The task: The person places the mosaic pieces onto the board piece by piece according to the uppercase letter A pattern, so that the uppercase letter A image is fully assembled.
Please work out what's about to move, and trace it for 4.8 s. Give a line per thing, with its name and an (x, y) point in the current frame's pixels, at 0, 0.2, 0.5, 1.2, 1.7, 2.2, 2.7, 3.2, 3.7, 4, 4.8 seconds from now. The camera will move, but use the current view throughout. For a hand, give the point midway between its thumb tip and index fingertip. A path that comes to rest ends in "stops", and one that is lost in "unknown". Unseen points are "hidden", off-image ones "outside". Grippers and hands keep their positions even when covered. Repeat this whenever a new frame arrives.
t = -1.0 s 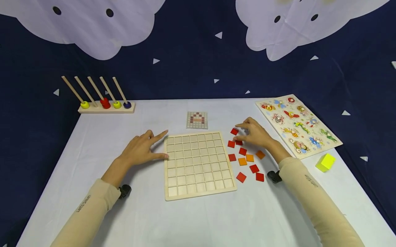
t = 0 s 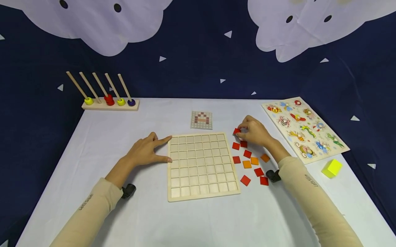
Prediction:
red square mosaic tile: (237, 131) (231, 131) (217, 133) (200, 137) stops
red square mosaic tile: (236, 146) (236, 146) (236, 146) (236, 146) (236, 146) (236, 146) (236, 146) (236, 146) (225, 142) (212, 143) (191, 146)
right hand: (238, 133) (231, 133) (217, 134) (201, 139) (198, 140) (213, 135) (238, 148) (237, 148) (227, 144) (214, 144) (192, 147)

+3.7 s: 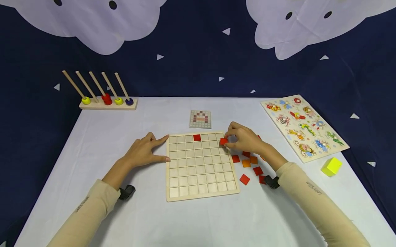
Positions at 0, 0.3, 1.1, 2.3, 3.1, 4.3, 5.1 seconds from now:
red square mosaic tile: (223, 141) (210, 142) (189, 145) stops
red square mosaic tile: (243, 143) (243, 143) (243, 143) hidden (242, 143) (194, 149) (181, 153)
right hand: (226, 143) (212, 143) (190, 147) (221, 141) (243, 144) (194, 151) (182, 155)

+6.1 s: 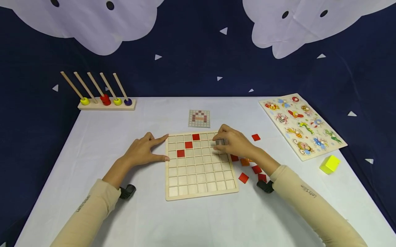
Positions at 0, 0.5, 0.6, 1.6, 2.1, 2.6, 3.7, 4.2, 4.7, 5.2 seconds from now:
red square mosaic tile: (235, 158) (234, 157) (234, 157) (214, 150) (193, 153) (181, 160) stops
red square mosaic tile: (245, 151) (245, 151) (245, 151) (245, 151) (245, 151) (245, 151) hidden (245, 151) (240, 149) (211, 153)
right hand: (214, 146) (233, 158) (234, 159) (214, 153) (193, 155) (181, 162) (216, 147) (245, 153) (241, 151) (213, 155)

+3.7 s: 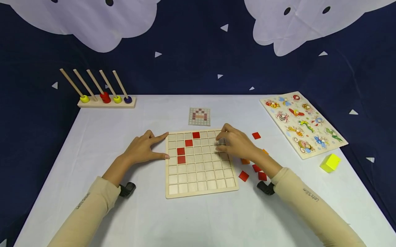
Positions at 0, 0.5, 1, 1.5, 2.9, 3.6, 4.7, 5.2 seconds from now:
red square mosaic tile: hidden (246, 149) (240, 147) (212, 152) (181, 168) stops
right hand: (217, 146) (246, 151) (242, 149) (213, 153) (182, 171) (208, 153) (260, 138) (252, 138)

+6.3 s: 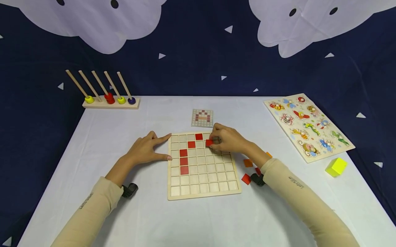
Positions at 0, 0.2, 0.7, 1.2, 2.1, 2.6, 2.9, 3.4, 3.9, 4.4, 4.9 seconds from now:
red square mosaic tile: (258, 171) (258, 171) (258, 171) (258, 171) (260, 170) (258, 168) (246, 161) (223, 150) (218, 150) stops
right hand: (211, 144) (210, 144) (209, 145) (239, 149) (263, 171) (261, 171) (249, 164) (226, 152) (220, 152) (220, 152) (242, 170)

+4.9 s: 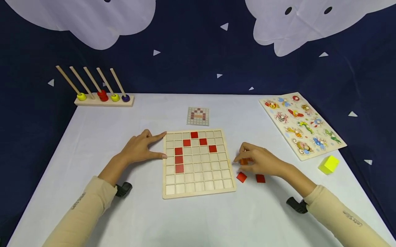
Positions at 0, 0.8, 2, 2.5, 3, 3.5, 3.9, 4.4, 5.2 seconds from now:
red square mosaic tile: (241, 177) (242, 179) (217, 159) (214, 157) stops
red square mosaic tile: (260, 178) (260, 178) (260, 178) (260, 178) (260, 178) (260, 178) (261, 177) (251, 173) (216, 164)
right hand: (237, 168) (245, 181) (219, 160) (216, 158) (222, 160) (257, 177) (260, 180) (251, 176) (215, 166)

